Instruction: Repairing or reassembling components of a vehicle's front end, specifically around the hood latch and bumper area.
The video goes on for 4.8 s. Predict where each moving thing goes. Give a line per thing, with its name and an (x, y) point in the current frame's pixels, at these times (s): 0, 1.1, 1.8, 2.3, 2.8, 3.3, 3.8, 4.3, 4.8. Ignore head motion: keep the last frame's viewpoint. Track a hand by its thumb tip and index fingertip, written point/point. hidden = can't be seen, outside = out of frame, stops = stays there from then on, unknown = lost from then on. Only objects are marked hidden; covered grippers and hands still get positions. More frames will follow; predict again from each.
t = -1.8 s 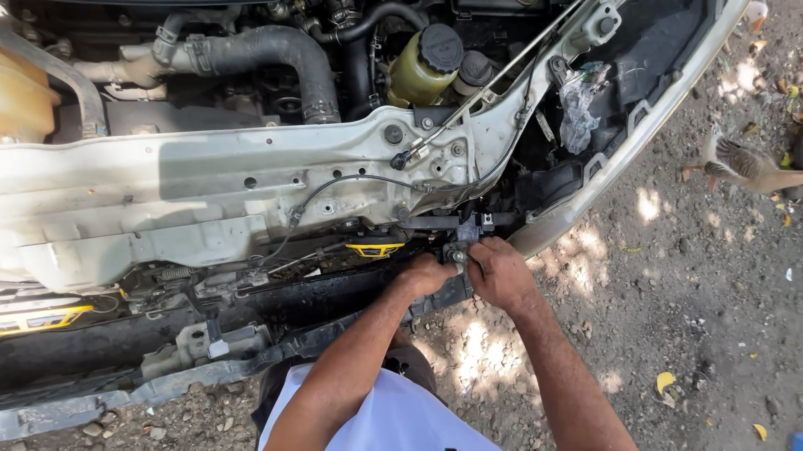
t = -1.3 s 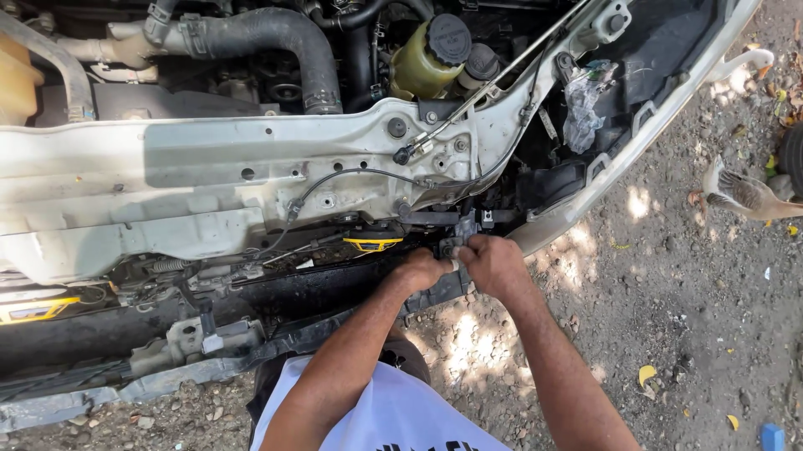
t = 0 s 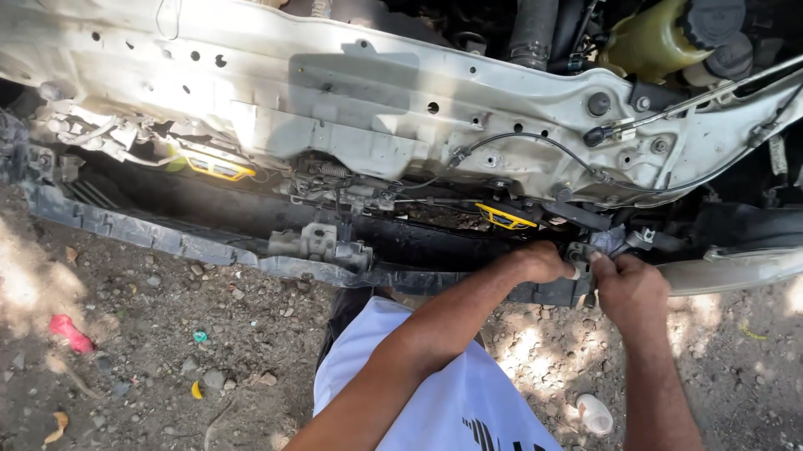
small metal wrench: (587, 269) (583, 271) (577, 279) (581, 276) (583, 282) (580, 286) (584, 280) (583, 283) (580, 271)
right hand: (589, 256)/(597, 274) (596, 273)/(595, 260) (585, 270)/(604, 276) (585, 272)/(600, 278) (596, 263)/(597, 280) (595, 276)/(607, 267) (593, 262)/(599, 281) (595, 286)/(612, 268) (597, 252)/(589, 277)

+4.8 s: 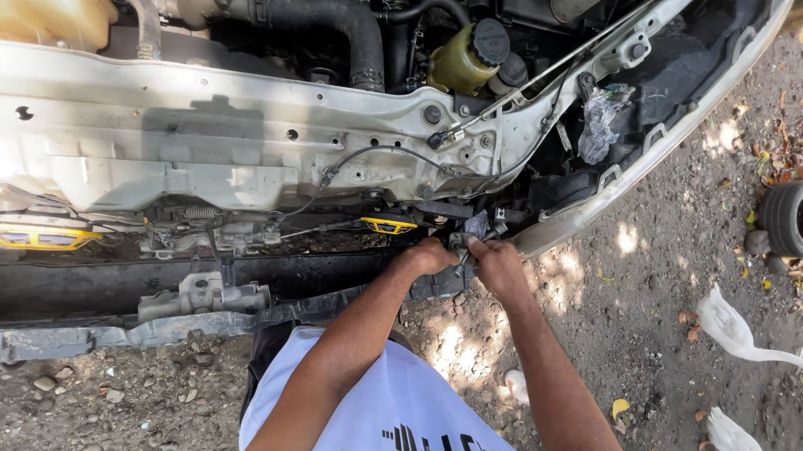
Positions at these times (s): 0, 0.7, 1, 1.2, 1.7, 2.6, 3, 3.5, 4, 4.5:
left hand: (459, 262)/(440, 254) (457, 264)/(433, 258) (454, 260)/(434, 256) (455, 261)/(433, 255) (433, 267)/(428, 259) (452, 262)/(430, 260) (450, 263)/(428, 261) (446, 263)/(425, 261) (451, 264)/(431, 261) (446, 263)/(425, 263)
right hand: (472, 241)/(471, 264) (469, 256)/(479, 255) (471, 244)/(468, 266) (474, 257)/(470, 269) (468, 265)/(482, 256) (464, 251)/(468, 273) (467, 267)/(468, 253) (456, 272)/(470, 258) (471, 256)/(470, 269) (464, 270)/(470, 246)

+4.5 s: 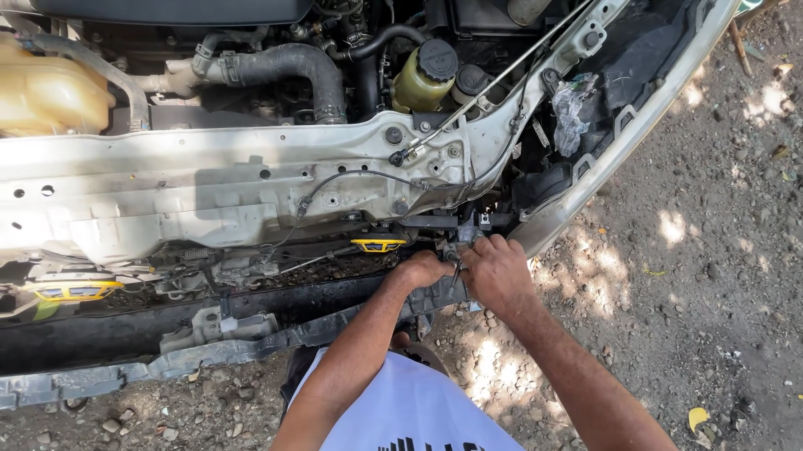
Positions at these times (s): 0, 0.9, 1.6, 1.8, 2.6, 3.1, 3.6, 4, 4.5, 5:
small metal wrench: (455, 273) (461, 263) (464, 277) (465, 274) (462, 273) (459, 277) (459, 274) (463, 272) (456, 267) (470, 265)
left hand: (455, 271)/(437, 273) (456, 268)/(439, 269) (454, 270)/(436, 266) (455, 274)/(436, 268) (455, 269)/(440, 268) (453, 268)/(435, 271) (456, 268)/(436, 270) (456, 268)/(436, 271) (462, 262)/(444, 264) (463, 261)/(447, 259)
right hand: (464, 274)/(465, 249) (462, 247)/(473, 262) (473, 264)/(471, 249) (474, 272)/(465, 247) (464, 248)/(464, 276) (466, 273)/(466, 250) (451, 249)/(465, 265) (469, 262)/(476, 265) (461, 274)/(456, 249) (457, 246)/(473, 257)

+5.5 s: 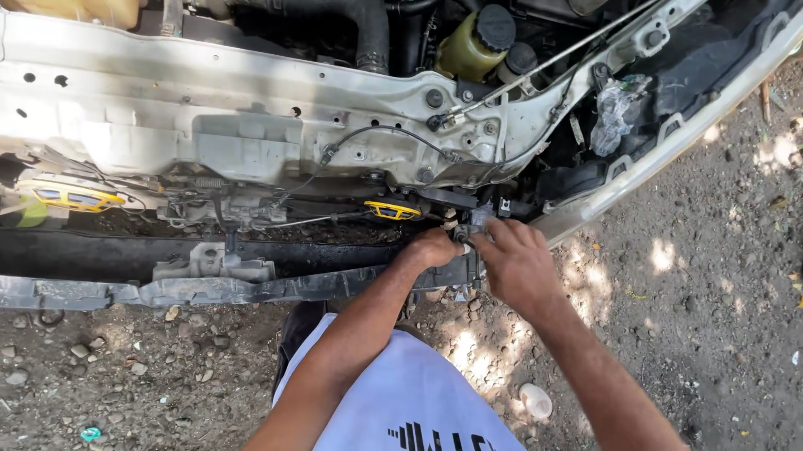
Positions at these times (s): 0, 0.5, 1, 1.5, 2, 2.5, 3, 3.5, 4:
small metal wrench: (476, 259) (463, 250) (462, 241) (465, 244) (463, 243) (480, 252) (481, 251) (466, 243) (464, 237)
left hand: (465, 249)/(446, 243) (457, 252)/(447, 248) (463, 248)/(447, 243) (460, 249)/(442, 244) (458, 245)/(459, 222) (458, 246)/(465, 230) (461, 249)/(457, 222) (460, 254)/(448, 243) (462, 247)/(456, 234)
right hand: (491, 258)/(478, 233) (471, 256)/(477, 242) (464, 233)/(476, 243) (464, 228)/(469, 247) (471, 224)/(471, 244) (488, 251)/(496, 233) (490, 269)/(482, 233) (465, 242)/(489, 248) (461, 240)/(480, 252)

